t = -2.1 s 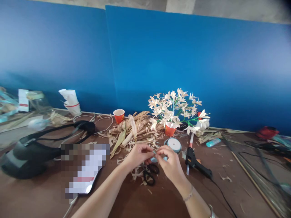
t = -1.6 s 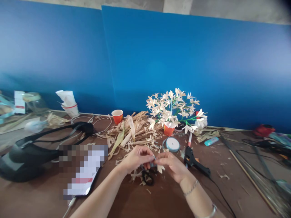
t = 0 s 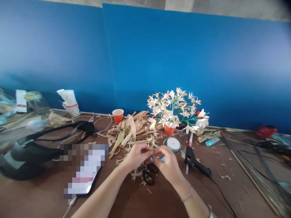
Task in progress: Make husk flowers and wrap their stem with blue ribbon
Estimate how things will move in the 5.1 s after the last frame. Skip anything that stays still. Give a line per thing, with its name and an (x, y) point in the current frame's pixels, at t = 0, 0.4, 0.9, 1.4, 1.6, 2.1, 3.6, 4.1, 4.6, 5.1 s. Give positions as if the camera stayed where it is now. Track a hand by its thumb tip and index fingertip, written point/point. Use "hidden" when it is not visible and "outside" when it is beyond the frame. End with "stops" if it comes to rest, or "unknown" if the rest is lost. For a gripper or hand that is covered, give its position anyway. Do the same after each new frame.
husk flower with thin stem: (154, 154) (154, 153) (160, 168) (154, 152) (154, 151) (158, 165) (159, 166) (154, 156) (153, 154) (154, 153)
light blue ribbon: (155, 158) (154, 158) (156, 161) (154, 159) (154, 159) (155, 156) (156, 158) (153, 156) (162, 158) (153, 155)
left hand: (155, 152)/(153, 155) (155, 153)/(154, 153) (156, 158)/(154, 159) (155, 153)/(153, 154) (154, 151)/(152, 152) (155, 154)/(154, 157) (156, 156)/(154, 158) (154, 153)/(153, 156) (155, 153)/(154, 156) (154, 149)/(153, 155)
right hand: (154, 156)/(155, 156) (156, 154)/(155, 157) (156, 161)/(155, 165) (158, 154)/(156, 156) (158, 153)/(156, 156) (156, 158)/(155, 162) (155, 160)/(155, 163) (153, 157)/(154, 156) (157, 155)/(155, 157) (157, 155)/(155, 158)

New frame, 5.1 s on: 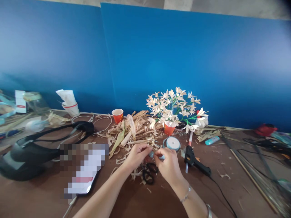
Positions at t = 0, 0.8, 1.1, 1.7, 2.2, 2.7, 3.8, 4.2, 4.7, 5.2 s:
husk flower with thin stem: (153, 153) (159, 167) (153, 155) (158, 164) (153, 156) (153, 152) (154, 149) (154, 149) (156, 170) (153, 171)
light blue ribbon: (152, 154) (154, 158) (161, 157) (153, 156) (153, 156) (153, 156) (154, 150) (154, 153) (154, 157) (157, 159)
left hand: (153, 148)/(153, 155) (154, 155)/(153, 156) (154, 153)/(152, 155) (154, 153)/(153, 153) (154, 152)/(152, 155) (153, 152)/(152, 152) (155, 150)/(151, 150) (154, 147)/(155, 151) (154, 155)/(151, 159) (156, 158)/(155, 162)
right hand: (157, 155)/(155, 157) (154, 158)/(156, 162) (154, 156)/(154, 156) (152, 155)/(153, 158) (153, 157)/(153, 158) (156, 153)/(156, 157) (160, 151)/(157, 151) (158, 152)/(155, 151) (156, 154)/(152, 147) (155, 152)/(155, 155)

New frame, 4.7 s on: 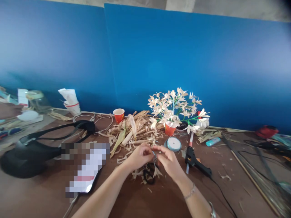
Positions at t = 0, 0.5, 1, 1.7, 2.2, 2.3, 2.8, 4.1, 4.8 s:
husk flower with thin stem: (156, 170) (154, 171) (153, 163) (155, 151) (153, 150) (147, 154) (145, 151) (147, 156) (148, 157)
light blue ribbon: (155, 157) (158, 159) (160, 160) (159, 162) (158, 156) (157, 153) (157, 153) (159, 157) (160, 159)
black hot glue gun: (195, 161) (195, 161) (195, 161) (195, 161) (195, 161) (195, 161) (192, 159) (169, 157) (168, 157)
left hand: (155, 155)/(152, 159) (157, 158)/(155, 162) (159, 155)/(157, 157) (155, 152)/(156, 153) (153, 150)/(153, 151) (151, 147)/(151, 148) (150, 145)/(149, 145) (154, 150)/(152, 153) (154, 151)/(153, 153)
right hand: (157, 154)/(152, 147) (156, 152)/(156, 155) (159, 148)/(158, 149) (157, 150)/(156, 152) (159, 152)/(158, 153) (160, 153)/(159, 154) (199, 164)/(197, 156) (165, 157)/(165, 158) (166, 158)/(164, 157)

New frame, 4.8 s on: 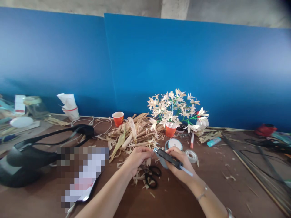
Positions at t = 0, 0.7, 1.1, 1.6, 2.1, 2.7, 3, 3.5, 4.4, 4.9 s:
husk flower with thin stem: (149, 160) (149, 160) (149, 160) (149, 160) (149, 160) (147, 157) (149, 158) (150, 160) (156, 155) (157, 152)
light blue ribbon: (162, 162) (162, 162) (163, 162) (162, 161) (162, 161) (160, 157) (162, 158) (159, 153) (157, 155) (162, 152)
black hot glue gun: (170, 159) (169, 159) (169, 159) (169, 159) (170, 159) (190, 149) (195, 159) (196, 162) stops
right hand: (167, 160)/(165, 159) (168, 160)/(167, 160) (168, 160)/(167, 159) (168, 160)/(167, 160) (168, 160)/(167, 159) (184, 154)/(182, 153) (201, 166)/(198, 158) (164, 157)/(163, 146) (161, 158)/(159, 159) (162, 154)/(159, 155)

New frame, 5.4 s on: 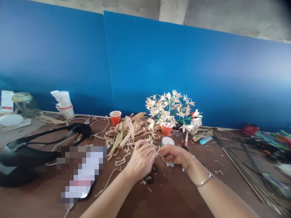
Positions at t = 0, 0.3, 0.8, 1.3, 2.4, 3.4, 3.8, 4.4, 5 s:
husk flower with thin stem: (157, 153) (159, 151) (151, 147) (154, 149) (154, 149) (156, 150) (155, 150) (155, 150) (150, 157)
light blue ribbon: (168, 162) (163, 157) (159, 149) (156, 151) (156, 150) hidden hidden hidden (156, 150)
left hand: (155, 154)/(158, 157) (156, 152)/(160, 152) (150, 148)/(152, 147) (154, 152)/(155, 152) (152, 152)/(154, 152) (154, 153)/(157, 153) (153, 153)/(155, 155) (154, 153)/(155, 156) (153, 150)/(153, 153)
right hand: (160, 156)/(161, 156) (159, 154)/(162, 155) (156, 149)/(155, 145) (157, 148)/(155, 151) (157, 149)/(155, 153) (157, 149)/(156, 152) (156, 150)/(155, 153) (156, 149)/(156, 153) (156, 149)/(155, 149)

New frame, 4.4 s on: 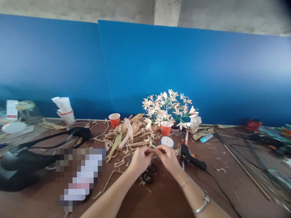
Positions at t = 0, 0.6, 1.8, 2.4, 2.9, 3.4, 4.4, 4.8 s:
husk flower with thin stem: (154, 150) (150, 157) (144, 150) (137, 147) (138, 147) (138, 147) (146, 151) (147, 152)
light blue ribbon: hidden (155, 150) (151, 146) (146, 144) (146, 144) (147, 144) (151, 144) (151, 143)
black scissors: (148, 173) (148, 173) (149, 164) (155, 160) (154, 159) (154, 160) (153, 156) (154, 156)
left hand: (154, 153)/(154, 156) (152, 150)/(153, 153) (144, 144)/(142, 146) (137, 139)/(135, 141) (138, 139)/(136, 141) (138, 139)/(136, 141) (144, 145)/(142, 144) (145, 146)/(143, 146)
right hand: (155, 149)/(155, 153) (156, 149)/(154, 149) (156, 169)/(149, 161) (153, 165)/(151, 159) (153, 162)/(152, 158) (154, 165)/(152, 158) (150, 163)/(150, 155) (150, 161)/(149, 153)

